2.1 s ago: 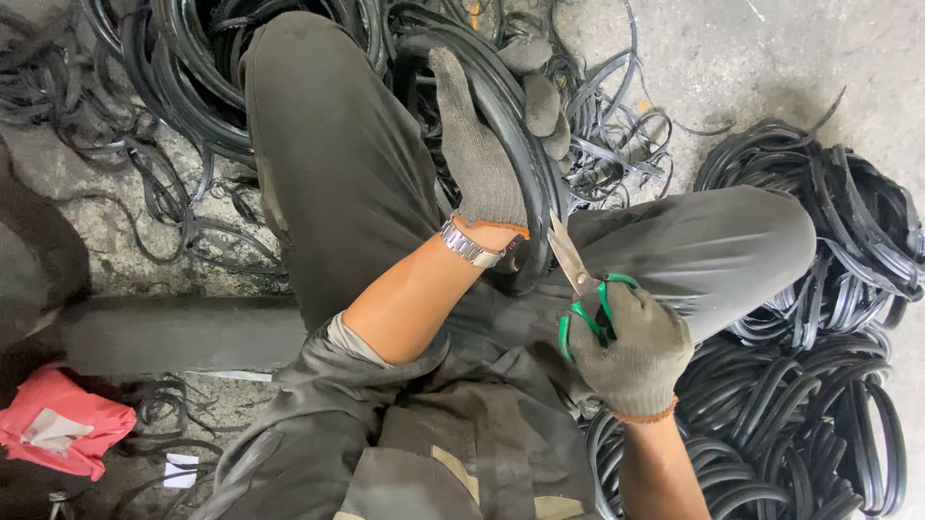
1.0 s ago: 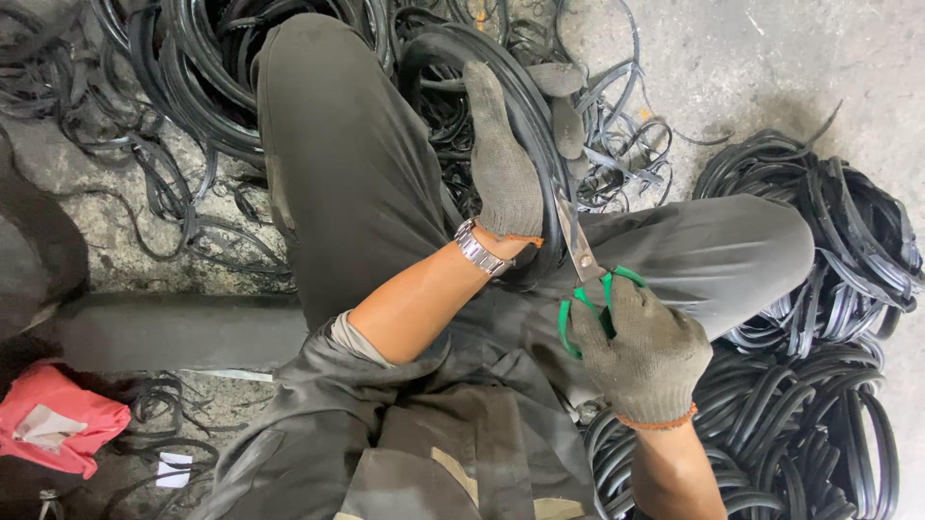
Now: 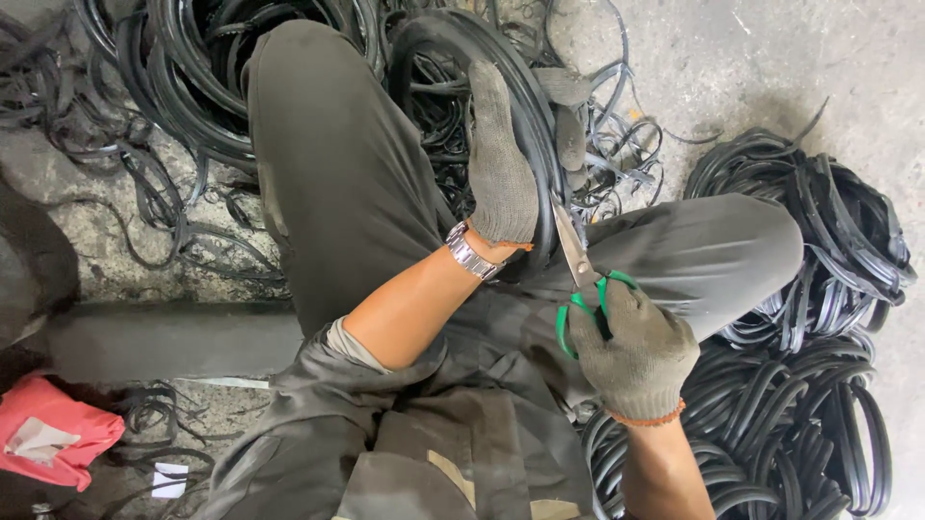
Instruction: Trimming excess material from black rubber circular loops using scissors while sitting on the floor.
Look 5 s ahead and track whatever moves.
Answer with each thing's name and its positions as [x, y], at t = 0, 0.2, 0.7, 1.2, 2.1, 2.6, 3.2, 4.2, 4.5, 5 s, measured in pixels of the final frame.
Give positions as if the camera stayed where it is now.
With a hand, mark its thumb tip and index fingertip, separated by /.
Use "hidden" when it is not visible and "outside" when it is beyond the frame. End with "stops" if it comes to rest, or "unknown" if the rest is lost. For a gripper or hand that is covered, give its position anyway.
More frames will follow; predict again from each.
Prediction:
green-handled scissors: [584, 274] [585, 270] [586, 259] [604, 239] [621, 245] [599, 270] [587, 304] [578, 297] [575, 292] [580, 281]
black rubber loop: [532, 136] [531, 135] [536, 139] [559, 135] [582, 143] [542, 174] [526, 150] stops
left hand: [484, 97]/[530, 103] [483, 73]/[574, 96] [499, 90]/[579, 118] [540, 116]/[602, 154] [574, 172]/[619, 191] [453, 86]/[574, 85] [448, 75]/[563, 76] [459, 73]/[566, 79] [455, 79]/[564, 79] [468, 85]/[572, 93]
right hand: [574, 303]/[602, 292] [572, 301]/[607, 292] [574, 294]/[608, 272] [594, 274]/[625, 269] [583, 274]/[619, 237] [558, 302]/[572, 280] [579, 335]/[601, 327] [567, 329]/[592, 318] [563, 325]/[592, 316] [570, 317]/[600, 308]

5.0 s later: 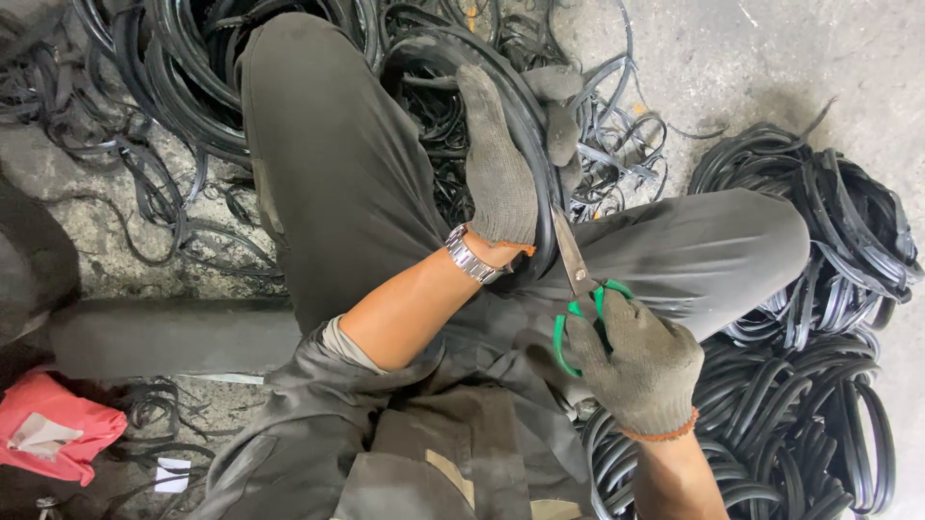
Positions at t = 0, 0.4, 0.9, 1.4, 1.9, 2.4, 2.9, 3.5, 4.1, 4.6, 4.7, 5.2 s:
green-handled scissors: [581, 282] [588, 273] [590, 265] [596, 264] [595, 270] [604, 266] [598, 265] [598, 267] [603, 261] [614, 264] [617, 270] [621, 267]
black rubber loop: [529, 144] [533, 142] [534, 138] [537, 131] [554, 133] [562, 132] [565, 133] [565, 130] [567, 129] [570, 131] stops
left hand: [464, 80]/[573, 88] [485, 80]/[584, 101] [486, 84]/[577, 105] [487, 89]/[557, 113] [509, 96]/[602, 130] [536, 118]/[578, 154] [535, 118]/[574, 162] [526, 115]/[591, 134] [540, 136]/[575, 168] [555, 147]/[582, 184] [549, 141]/[604, 171] [574, 163]/[594, 191]
right hand: [570, 318]/[600, 309] [580, 315]/[609, 291] [582, 307]/[614, 276] [587, 302]/[612, 298] [586, 308]/[611, 285] [593, 305]/[622, 294] [588, 303]/[618, 290] [585, 300]/[609, 287] [590, 297]/[622, 289] [605, 297]/[637, 302] [606, 306]/[635, 303] [609, 305]/[644, 299]

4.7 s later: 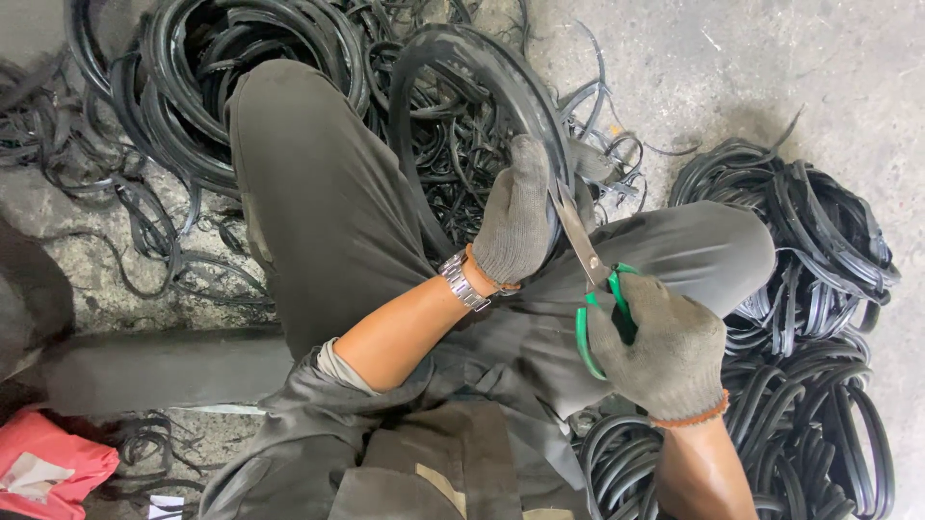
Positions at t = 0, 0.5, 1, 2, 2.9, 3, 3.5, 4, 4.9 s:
green-handled scissors: [597, 270] [601, 267] [615, 257] [749, 243] [618, 240] [607, 241] [558, 288] [554, 307] [553, 293]
black rubber loop: [546, 142] [551, 143] [567, 151] [594, 192] [578, 160] [556, 163] [501, 163] [498, 160] [499, 155]
left hand: [525, 150]/[581, 178] [550, 171]/[573, 197] [580, 190]/[611, 205] [572, 181]/[622, 231] [566, 170]/[613, 189] [498, 114]/[581, 125] [430, 93]/[528, 99] stops
right hand: [589, 305]/[616, 300] [591, 304]/[624, 296] [604, 294]/[636, 293] [756, 266]/[744, 265] [563, 269]/[614, 244] [549, 278]/[599, 251] [552, 309]/[566, 289] [536, 336]/[569, 318] [541, 325]/[576, 303]

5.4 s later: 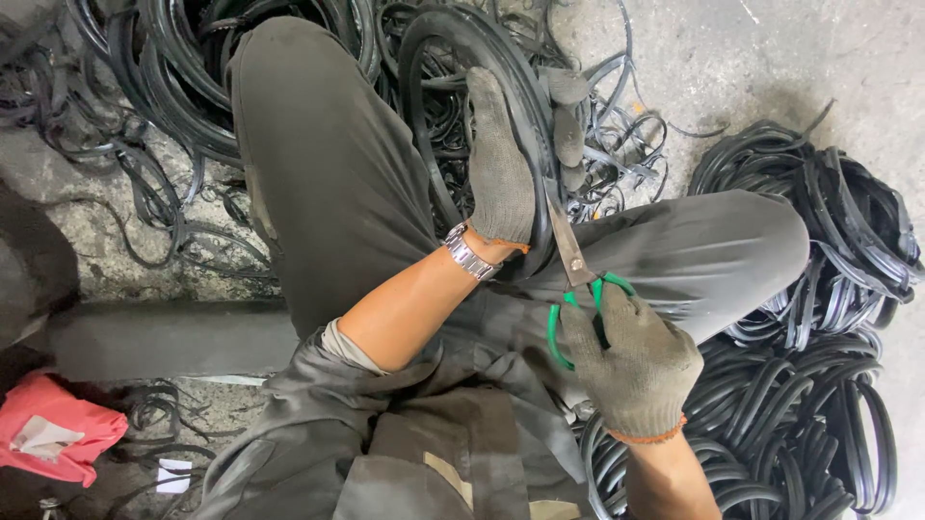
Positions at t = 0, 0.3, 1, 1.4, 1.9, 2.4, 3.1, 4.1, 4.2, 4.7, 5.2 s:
green-handled scissors: [578, 272] [580, 262] [607, 231] [640, 215] [741, 223] [620, 238] [580, 267] [569, 284] [569, 281] [572, 274] [578, 253]
black rubber loop: [532, 136] [536, 135] [558, 133] [579, 143] [591, 141] [592, 159] [528, 148] [528, 136] [529, 136] [533, 135] [543, 134]
left hand: [478, 77]/[576, 94] [483, 81]/[579, 103] [537, 110]/[598, 140] [559, 118]/[627, 168] [572, 128]/[620, 170] [554, 121]/[602, 154] [466, 67]/[569, 67] [472, 59]/[565, 77] [472, 69]/[556, 78] [489, 71]/[571, 93] [500, 87]/[565, 86]
right hand: [565, 308]/[601, 283] [572, 298]/[606, 276] [603, 260]/[626, 265] [645, 253]/[661, 231] [737, 252]/[731, 252] [569, 269]/[606, 238] [566, 298]/[585, 268] [550, 312]/[592, 289] [551, 311]/[593, 291] [551, 308]/[594, 301] [567, 292]/[608, 268]

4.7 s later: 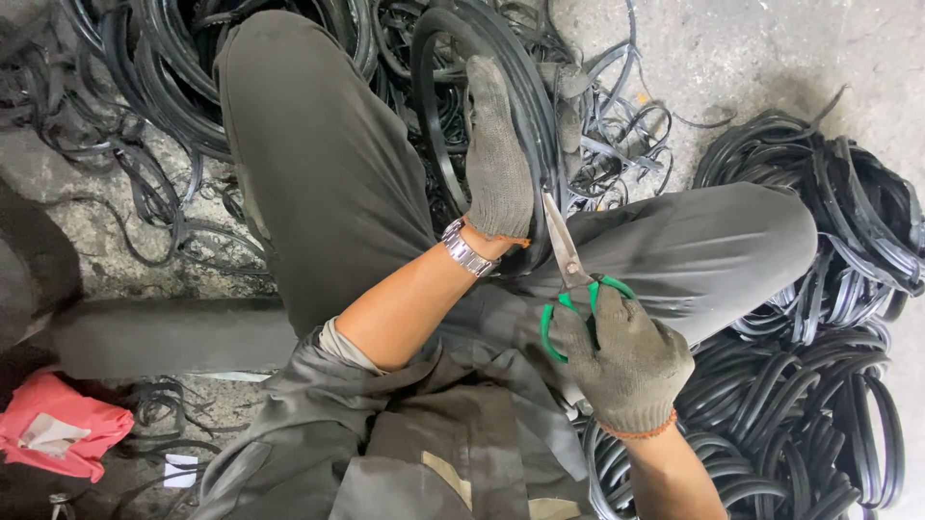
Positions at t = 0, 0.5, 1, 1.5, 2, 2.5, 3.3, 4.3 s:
green-handled scissors: [574, 274] [580, 254] [603, 227] [647, 200] [784, 204] [618, 225] [564, 299] [567, 285]
black rubber loop: [532, 133] [543, 131] [564, 134] [587, 144] [587, 147] [585, 154] [526, 136] [530, 136]
left hand: [484, 68]/[570, 88] [496, 83]/[565, 80] [541, 106]/[596, 138] [560, 126]/[607, 167] [562, 126]/[622, 165] [526, 105]/[627, 108] [469, 68]/[562, 69] [479, 85]/[551, 94]
right hand: [553, 310]/[597, 302] [569, 295]/[611, 270] [595, 260]/[621, 251] [653, 245]/[673, 221] [760, 230]/[767, 236] [568, 263]/[603, 238] [549, 327]/[577, 306] [543, 319]/[587, 302]

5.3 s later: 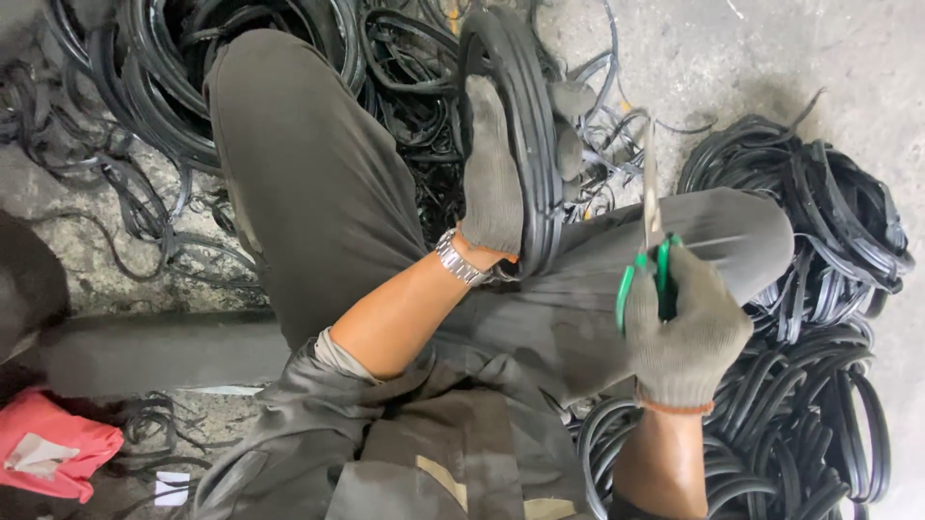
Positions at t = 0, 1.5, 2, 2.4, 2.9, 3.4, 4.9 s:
green-handled scissors: [653, 237] [575, 251] [599, 216] [669, 199] [799, 198] [595, 244] [561, 284]
black rubber loop: [532, 142] [541, 132] [557, 131] [582, 141] [583, 148] [568, 164] [512, 142]
left hand: [470, 82]/[585, 104] [500, 107]/[577, 120] [547, 140]/[594, 152] [557, 155]/[575, 190] [559, 147]/[599, 141] [512, 127]/[611, 91] [453, 83]/[550, 73]
right hand: [639, 266]/[656, 254] [567, 284]/[601, 268] [591, 247]/[618, 250] [674, 235]/[690, 208] [787, 237]/[795, 232] [549, 280]/[584, 241] [546, 319]/[590, 288]

